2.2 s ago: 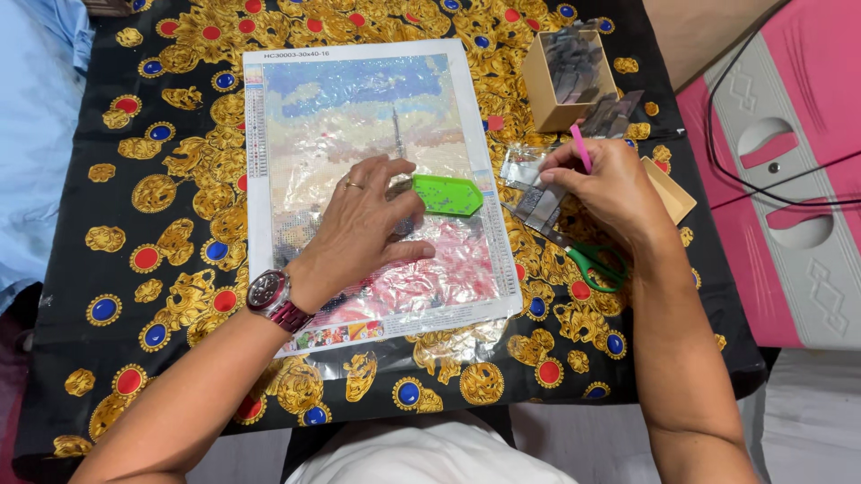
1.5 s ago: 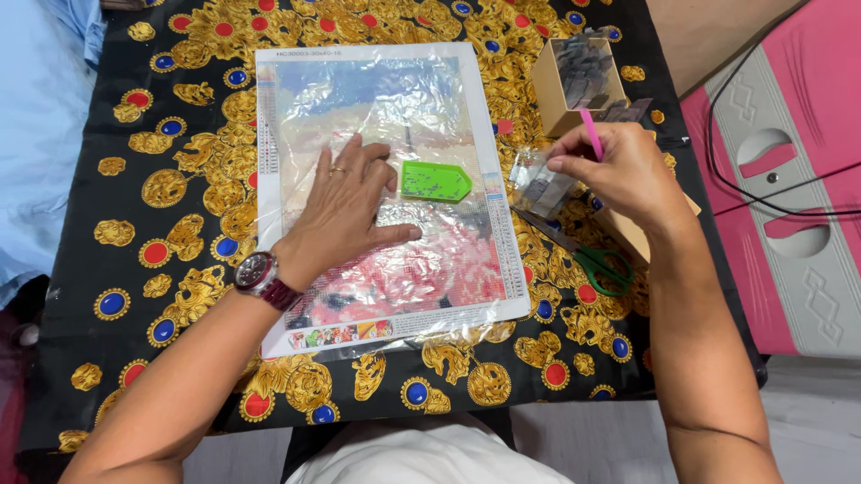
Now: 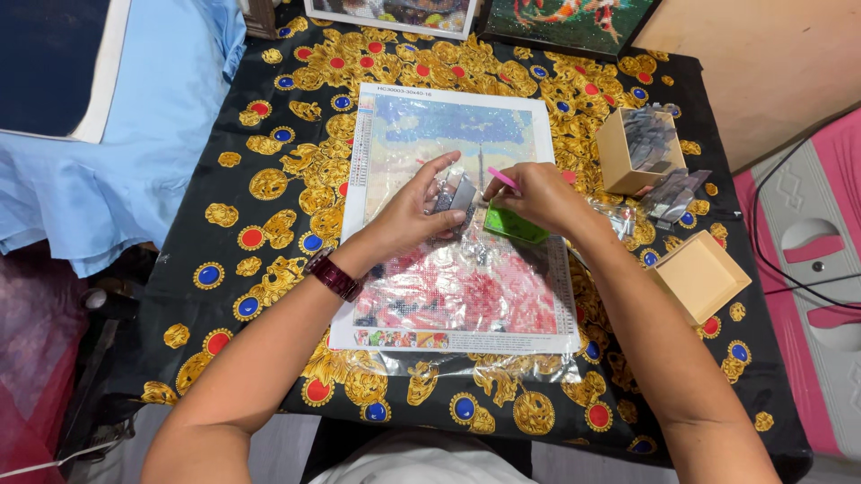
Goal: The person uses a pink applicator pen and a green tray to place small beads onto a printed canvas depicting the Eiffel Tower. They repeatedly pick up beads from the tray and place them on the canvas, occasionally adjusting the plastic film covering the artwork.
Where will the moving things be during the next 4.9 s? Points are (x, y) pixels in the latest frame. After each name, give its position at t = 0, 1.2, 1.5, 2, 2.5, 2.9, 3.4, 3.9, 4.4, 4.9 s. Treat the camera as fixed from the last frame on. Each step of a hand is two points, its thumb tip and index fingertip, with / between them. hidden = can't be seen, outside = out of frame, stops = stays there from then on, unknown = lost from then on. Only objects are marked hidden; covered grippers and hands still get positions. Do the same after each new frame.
pink applicator pen: (503, 179) (555, 185) (542, 198) (540, 194) (543, 197) (541, 202) (539, 204) (530, 202) (530, 200) (525, 209)
small zip bag of gray beads: (457, 198) (461, 201) (454, 201) (452, 206) (455, 210) (454, 209) (454, 212) stops
left hand: (463, 217)/(459, 153) (465, 212)/(462, 150) (471, 230)/(462, 155) (475, 239)/(470, 159) (478, 247)/(473, 164) (478, 246)/(473, 166) (473, 248)/(470, 172) stops
right hand: (497, 205)/(489, 196) (540, 208)/(543, 193) (543, 241)/(508, 188) (548, 238)/(530, 187) (549, 236)/(531, 189) (541, 239)/(530, 194) (540, 242)/(529, 198) (533, 241)/(521, 196) (528, 241)/(521, 192) (529, 248)/(516, 201)

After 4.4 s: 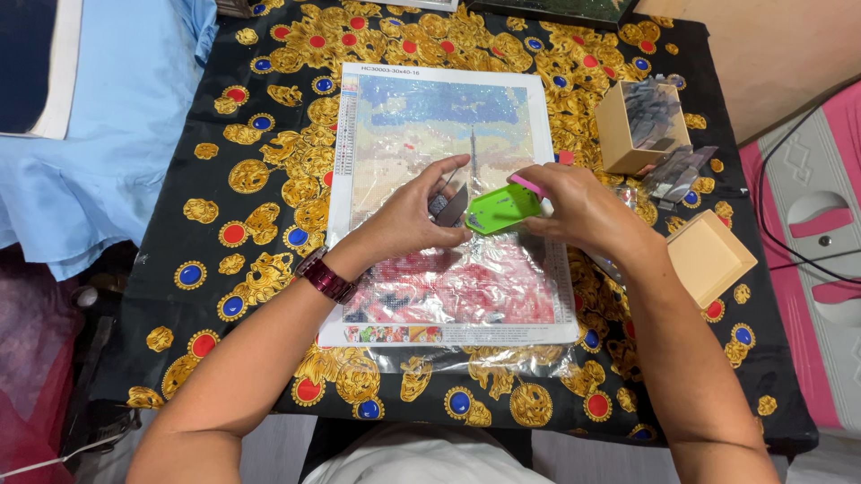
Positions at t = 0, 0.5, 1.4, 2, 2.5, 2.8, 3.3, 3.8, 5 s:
pink applicator pen: (526, 184) (521, 193) (530, 201) (526, 205) (521, 191) (531, 182) (532, 185) (529, 184) (536, 180)
right hand: (525, 228)/(517, 175) (525, 235)/(511, 184) (534, 222)/(525, 204) (529, 224)/(526, 217) (530, 228)/(502, 182) (534, 230)/(521, 181) stops

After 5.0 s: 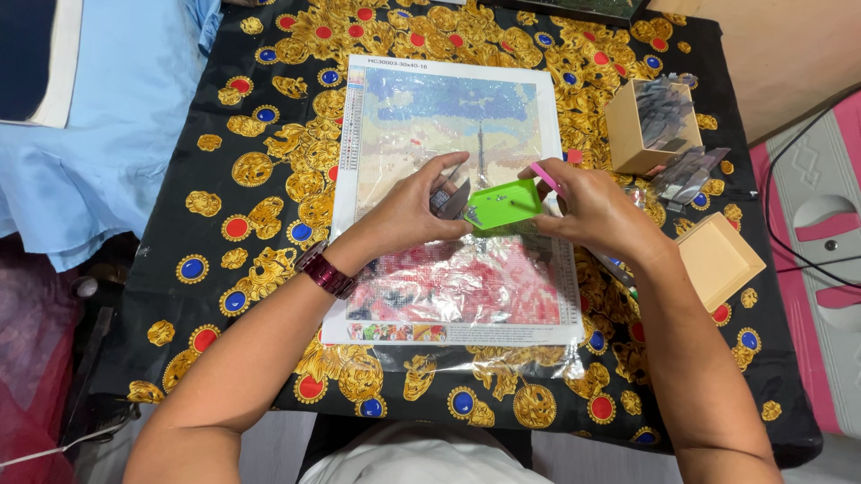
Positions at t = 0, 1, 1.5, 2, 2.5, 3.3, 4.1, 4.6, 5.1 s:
green bead tray: (504, 204) (502, 216) (499, 219) (501, 220) (496, 223) (501, 224) (515, 213) (511, 215) (505, 221)
pink applicator pen: (545, 176) (539, 191) (538, 206) (537, 207) (518, 216) (525, 201) (552, 187) (548, 188) (525, 209)
right hand: (535, 225)/(533, 175) (527, 236)/(517, 193) (540, 243)/(529, 211) (537, 237)/(524, 213) (519, 243)/(505, 221) (532, 244)/(510, 190) (538, 233)/(538, 185) (537, 234)/(537, 191) (528, 245)/(516, 208)

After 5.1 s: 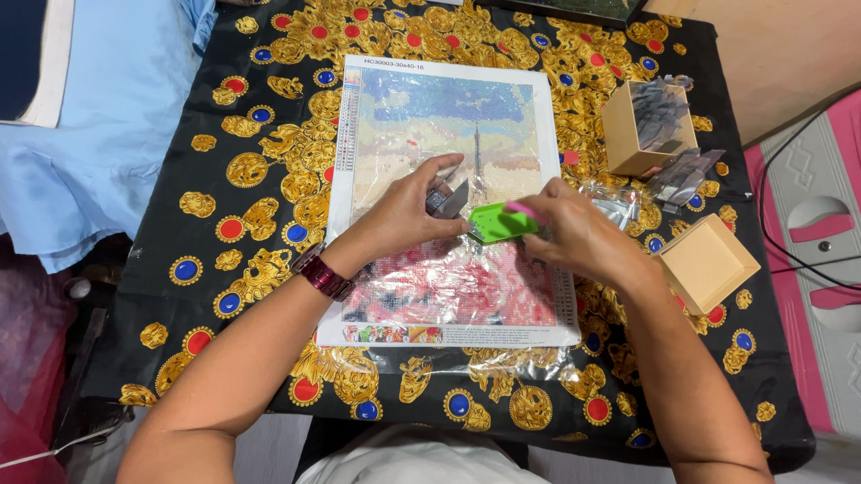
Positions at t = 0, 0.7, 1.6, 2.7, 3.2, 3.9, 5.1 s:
green bead tray: (502, 222) (502, 223) (517, 189) (492, 165) (476, 166) (474, 167) (503, 268)
pink applicator pen: (522, 210) (516, 200) (547, 159) (483, 126) (453, 132) (450, 138) (537, 251)
small zip bag of gray beads: (448, 199) (447, 199) (448, 197) (444, 186) (441, 183) stops
left hand: (466, 232)/(460, 154) (465, 233)/(460, 154) (466, 233)/(451, 159) (466, 221)/(449, 154) (467, 216)/(449, 151) (468, 213)/(451, 151) (472, 210)/(460, 145)
right hand: (525, 246)/(513, 209) (520, 246)/(504, 197) (538, 216)/(541, 161) (511, 187)/(498, 135) (498, 173)/(479, 132) (501, 171)/(474, 128) (520, 300)/(526, 249)

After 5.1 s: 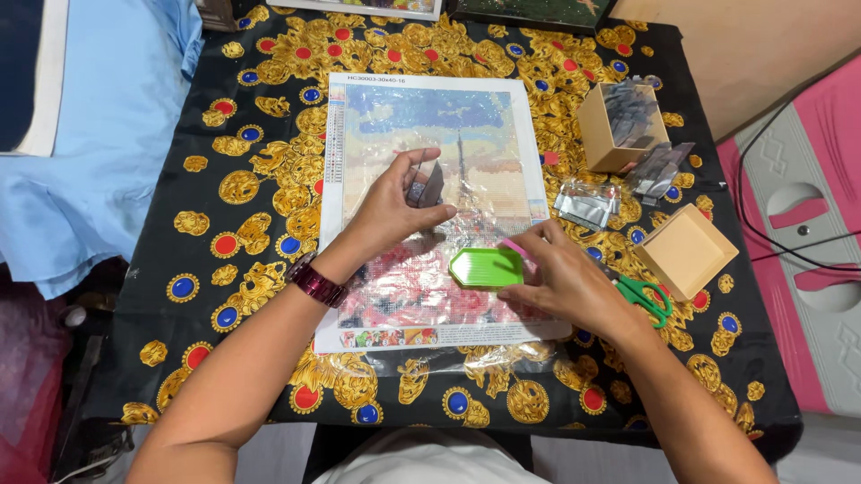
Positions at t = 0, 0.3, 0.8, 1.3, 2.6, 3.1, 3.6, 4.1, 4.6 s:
green bead tray: (486, 268) (473, 278) (464, 257) stops
pink applicator pen: (515, 249) (506, 274) (496, 243) (558, 196) (621, 131) (625, 126) (623, 126) (630, 118) (641, 113)
small zip bag of gray beads: (425, 186) (415, 175) (429, 180) (511, 207) (609, 152) (613, 153) (608, 156) (611, 154) (618, 155)
left hand: (452, 214)/(437, 154) (446, 204)/(430, 140) (458, 213)/(444, 150) (526, 238)/(520, 174) (457, 202)/(457, 162) stops
right hand: (502, 296)/(505, 247) (493, 306)/(493, 247) (483, 292)/(484, 229) (520, 205)/(523, 205) (616, 153)/(621, 144) (611, 152)/(626, 143) (616, 154)/(626, 147) (609, 157)/(639, 143) (609, 150)/(642, 133)

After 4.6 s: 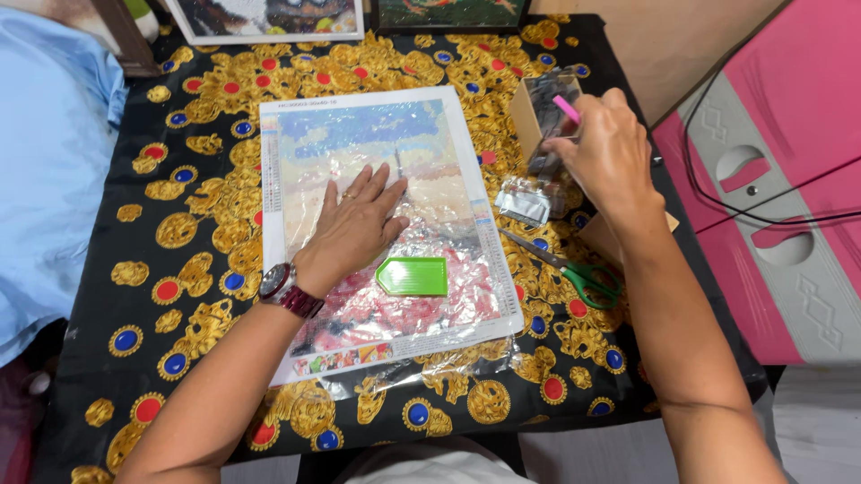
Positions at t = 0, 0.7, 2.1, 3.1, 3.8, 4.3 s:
green bead tray: (412, 276) (424, 300) (486, 309) stops
pink applicator pen: (566, 109) (433, 285) (491, 282) stops
clear plastic cover film: (386, 250) (386, 250) (383, 261) (326, 221) (315, 243) (263, 242)
left hand: (405, 222)/(400, 181) (401, 229)/(404, 199) (379, 268)/(365, 260) (301, 214)/(302, 205) (370, 251)/(354, 197) (315, 255)/(283, 186)
right hand: (543, 149)/(571, 128) (421, 330)/(432, 277) (490, 338)/(485, 272) stops

